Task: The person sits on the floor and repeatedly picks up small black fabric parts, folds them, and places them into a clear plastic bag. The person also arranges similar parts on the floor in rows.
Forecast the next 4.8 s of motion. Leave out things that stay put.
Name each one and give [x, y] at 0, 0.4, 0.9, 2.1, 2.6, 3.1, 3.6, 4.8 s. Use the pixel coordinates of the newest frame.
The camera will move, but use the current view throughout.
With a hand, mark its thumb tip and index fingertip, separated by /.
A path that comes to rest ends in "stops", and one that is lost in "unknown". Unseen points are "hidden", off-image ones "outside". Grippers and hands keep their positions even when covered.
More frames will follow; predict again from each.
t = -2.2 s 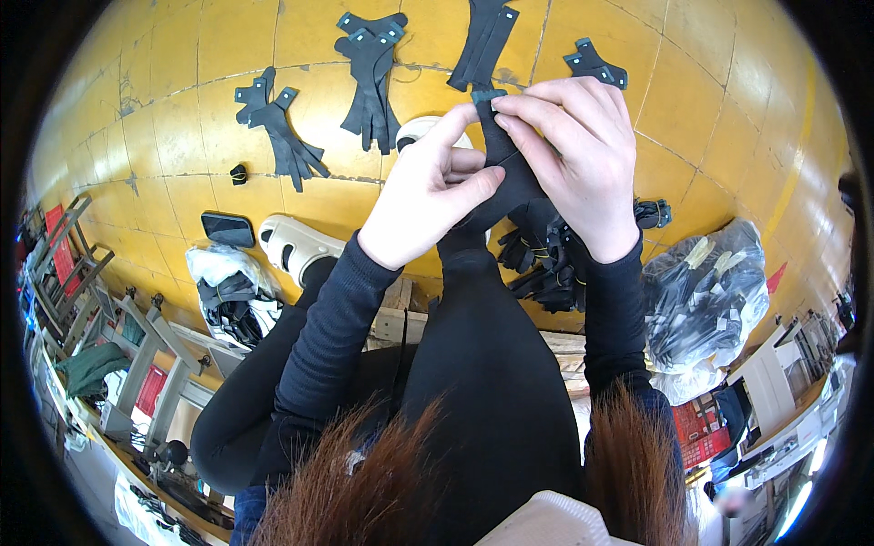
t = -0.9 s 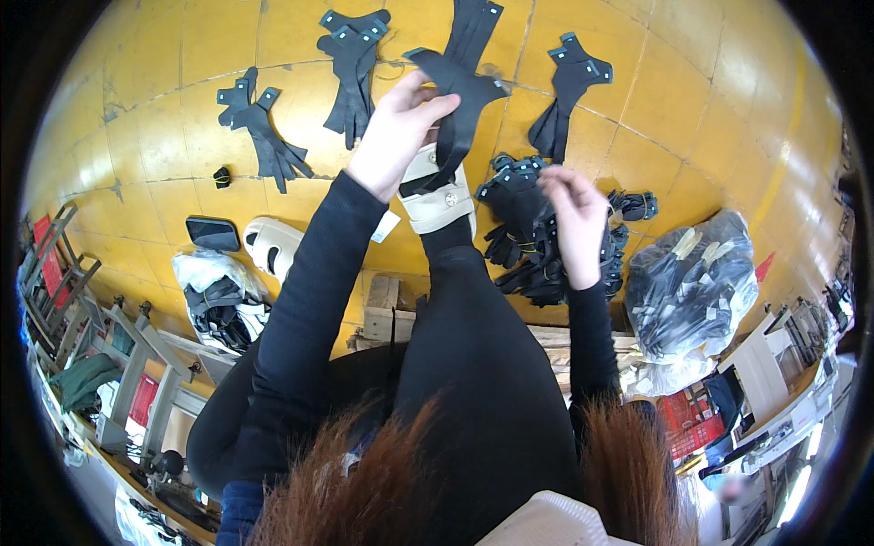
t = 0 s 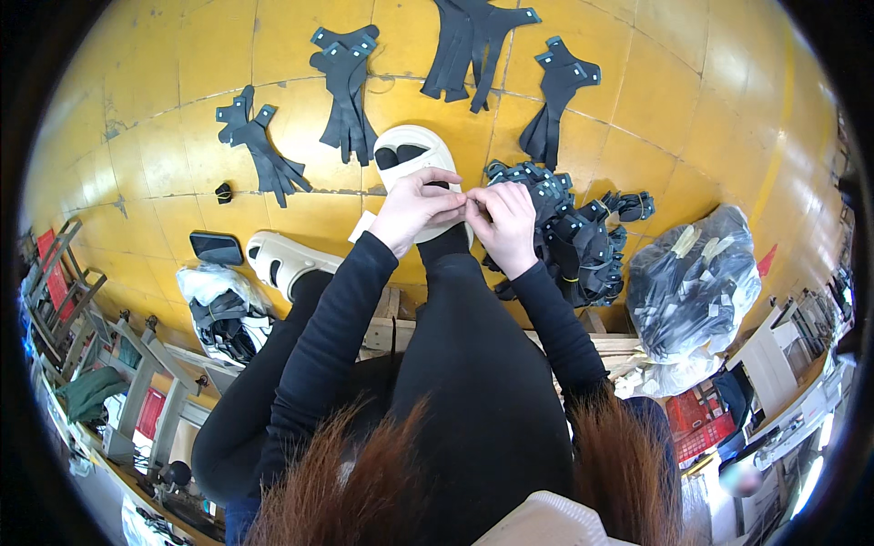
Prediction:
black Y-shaped fabric piece: [492, 41] [492, 41] [492, 41] [492, 41] [511, 15] [470, 36] [482, 17] [444, 36]
left hand: [460, 194]/[459, 180] [464, 197]/[462, 174] [461, 198]/[472, 180] [442, 191]/[450, 181] [440, 189]/[448, 180] [442, 187]/[449, 180] [440, 187]/[448, 178] [254, 265]/[260, 225]
right hand: [471, 203]/[476, 198] [482, 200]/[478, 191] [486, 194]/[479, 200] [493, 107]/[511, 97] [509, 39]/[501, 40] [461, 76]/[459, 74] [477, 37]/[474, 30] [566, 262]/[583, 256]

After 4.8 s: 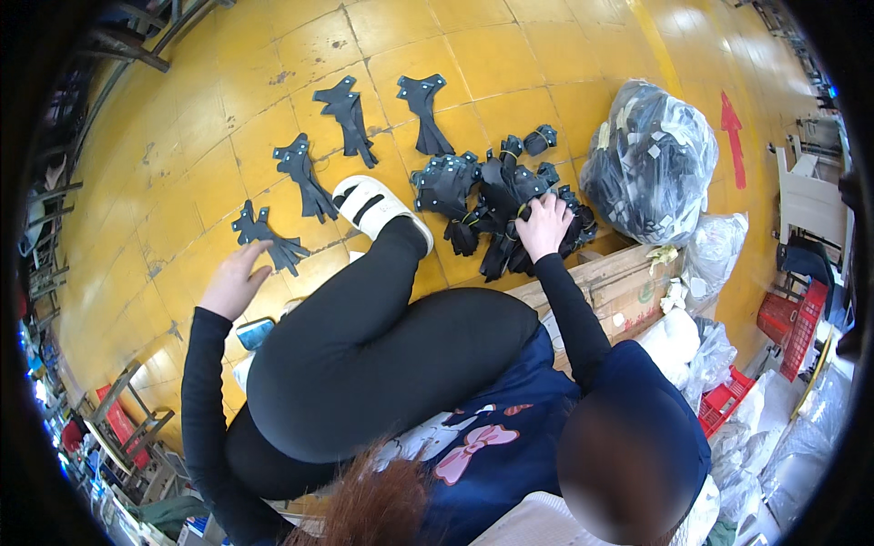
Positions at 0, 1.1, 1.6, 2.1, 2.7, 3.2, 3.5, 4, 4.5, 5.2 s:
large bundle of black fabric parts: [449, 195] [451, 178] [128, 261] [217, 448] [278, 448] [278, 413] [287, 409] [268, 412] [281, 394] [228, 417]
clear plastic bag of fabric parts: [291, 393] [291, 393] [291, 393] [291, 393] [289, 385] [291, 396] [289, 397] [279, 393] [276, 388] [303, 366]
left hand: [276, 268]/[277, 244] [272, 395]/[262, 371] [185, 362]/[159, 305] [231, 401]/[228, 392] [312, 425]/[308, 413] [327, 387]/[334, 382] [343, 381]/[342, 380] [299, 368]/[309, 364] [315, 368]/[318, 364] [313, 419]/[313, 414]
right hand: [530, 221]/[540, 208] [460, 177]/[456, 181] [192, 257]/[156, 197] [216, 371]/[193, 368] [292, 339]/[289, 336] [290, 354]/[284, 349] [277, 345]/[276, 341] [273, 381]/[277, 377] [283, 393]/[279, 390] [274, 326]/[282, 318]

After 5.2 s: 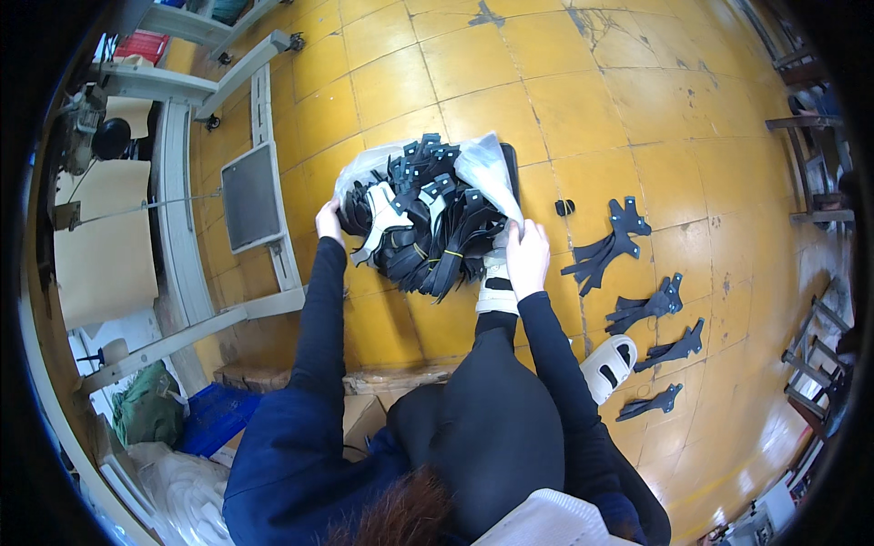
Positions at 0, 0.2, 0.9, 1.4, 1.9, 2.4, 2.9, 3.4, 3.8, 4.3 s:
clear plastic bag of fabric parts: [423, 212] [421, 207] [428, 231] [422, 226] [411, 229] [398, 237] [417, 231] [399, 224] [442, 221] [419, 224]
left hand: [335, 199]/[340, 196] [324, 199]/[334, 195] [354, 202]/[336, 184] [364, 165]/[365, 154] [317, 248]/[301, 242] [322, 249]/[329, 251] [309, 234]/[305, 223] [265, 219]/[270, 216] [328, 244]/[334, 234] [332, 241]/[320, 214]
right hand: [512, 224]/[518, 232] [495, 219]/[498, 240] [521, 213]/[518, 198] [492, 192]/[486, 177] [499, 264]/[511, 243] [468, 295]/[479, 299] [537, 233]/[544, 254] [508, 223]/[509, 234] [541, 260]/[555, 269] [525, 258]/[516, 242]

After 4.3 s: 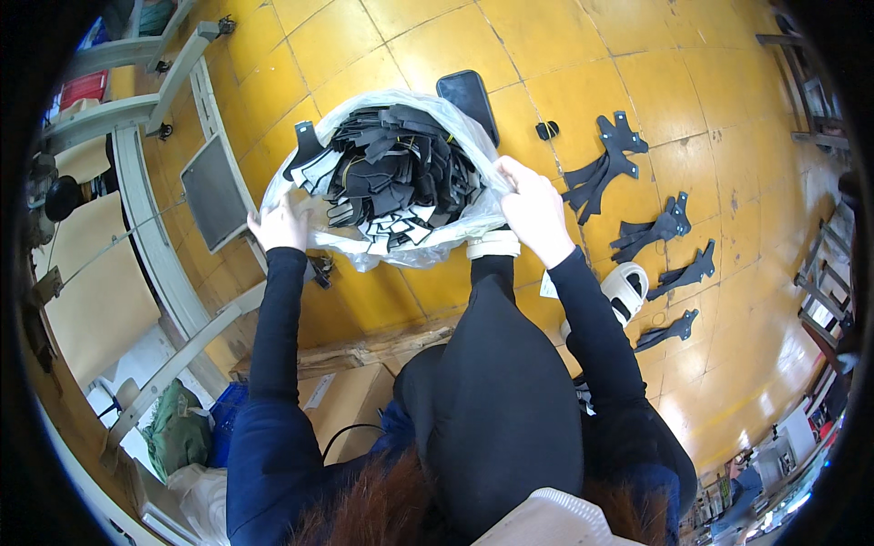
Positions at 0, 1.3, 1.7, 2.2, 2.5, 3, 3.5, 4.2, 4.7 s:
clear plastic bag of fabric parts: [385, 177] [338, 341] stops
white paper slip: [549, 285] [545, 290] [660, 274] [664, 492] [563, 438] [522, 436] [510, 449] [515, 457] hidden
left hand: [303, 216]/[284, 192] [294, 185]/[302, 162] [493, 292]/[512, 303] [541, 524]/[556, 525] [504, 462]/[511, 461] [513, 464]/[520, 458] [495, 484]/[499, 482] [517, 459]/[518, 448] [506, 499]/[509, 491]
right hand: [508, 194]/[495, 177] [556, 289]/[562, 282] [671, 307]/[680, 287] [658, 518]/[666, 514] [564, 450]/[570, 437] [524, 443]/[530, 440] [510, 452]/[516, 442] [509, 459]/[517, 455] [525, 446]/[536, 449]

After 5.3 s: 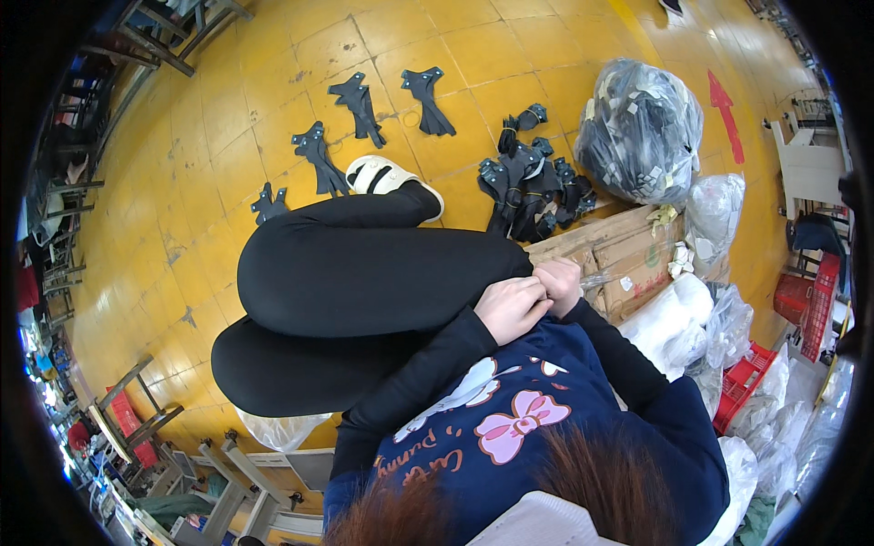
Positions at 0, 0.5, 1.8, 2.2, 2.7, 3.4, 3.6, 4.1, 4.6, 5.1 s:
clear plastic bag of fabric parts: [283, 430] [283, 430] [283, 430] [283, 430] [283, 430] [283, 430] [283, 430] [283, 430] [283, 430] [273, 387]
banded bundle of black fabric parts: [508, 184] [508, 184] [508, 184] [508, 184] [508, 184] [518, 189] [517, 185] [507, 200] [516, 148] [272, 122]
small bundle of black fabric strips: hidden hidden [525, 205] [533, 219] [547, 220] [543, 208] [543, 208] [543, 208] hidden hidden
left hand: [550, 306]/[536, 304] [553, 317]/[540, 313] [247, 327]/[249, 322] [243, 316]/[246, 307] [204, 284]/[206, 266] [240, 298]/[243, 280] [236, 307]/[240, 291] [235, 298]/[243, 286] [241, 323]/[237, 313] [291, 386]/[279, 391]
right hand: [532, 286]/[542, 283] [540, 303]/[543, 290] [528, 221]/[525, 231] [533, 203]/[548, 210] [563, 189]/[557, 195] [505, 200]/[528, 201] [513, 195]/[527, 199] [497, 222]/[523, 221] [510, 139]/[501, 153] [280, 132]/[284, 132]

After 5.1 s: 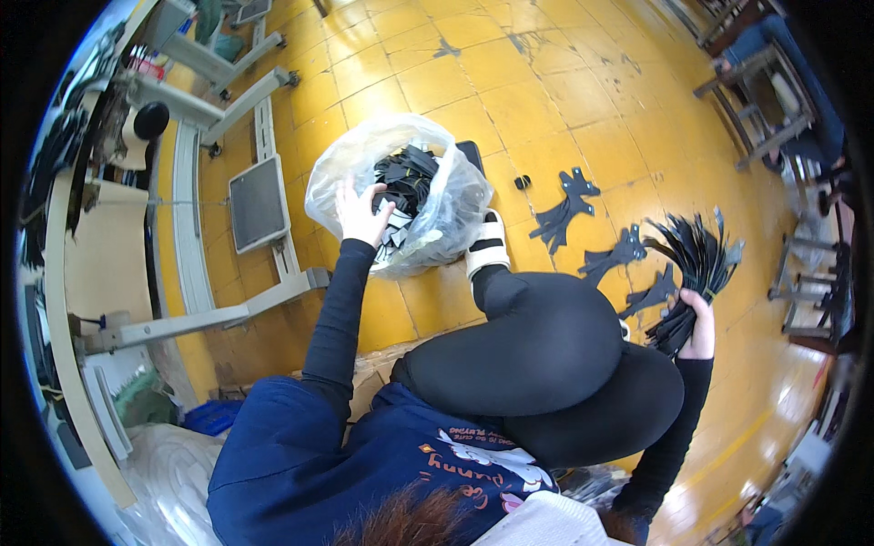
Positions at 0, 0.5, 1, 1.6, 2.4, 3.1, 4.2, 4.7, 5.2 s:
clear plastic bag of fabric parts: [399, 195] [385, 214] [399, 202] [386, 196] [396, 189] [416, 175] hidden hidden hidden
banded bundle of black fabric parts: [692, 280] [413, 175] [404, 216] [360, 187] hidden hidden hidden hidden hidden
left hand: [388, 204]/[381, 186] [313, 177]/[312, 170] [357, 219]/[367, 203] [357, 199]/[347, 167] [384, 222]/[381, 232] [339, 93]/[342, 89] [609, 292]/[628, 288] unknown
right hand: [685, 293]/[682, 292] [442, 148]/[463, 144] [521, 216]/[517, 221] [526, 211]/[521, 217] [586, 217]/[587, 209] [543, 404]/[538, 400] [511, 408]/[534, 415] [502, 401]/[534, 414] [502, 400]/[535, 419]

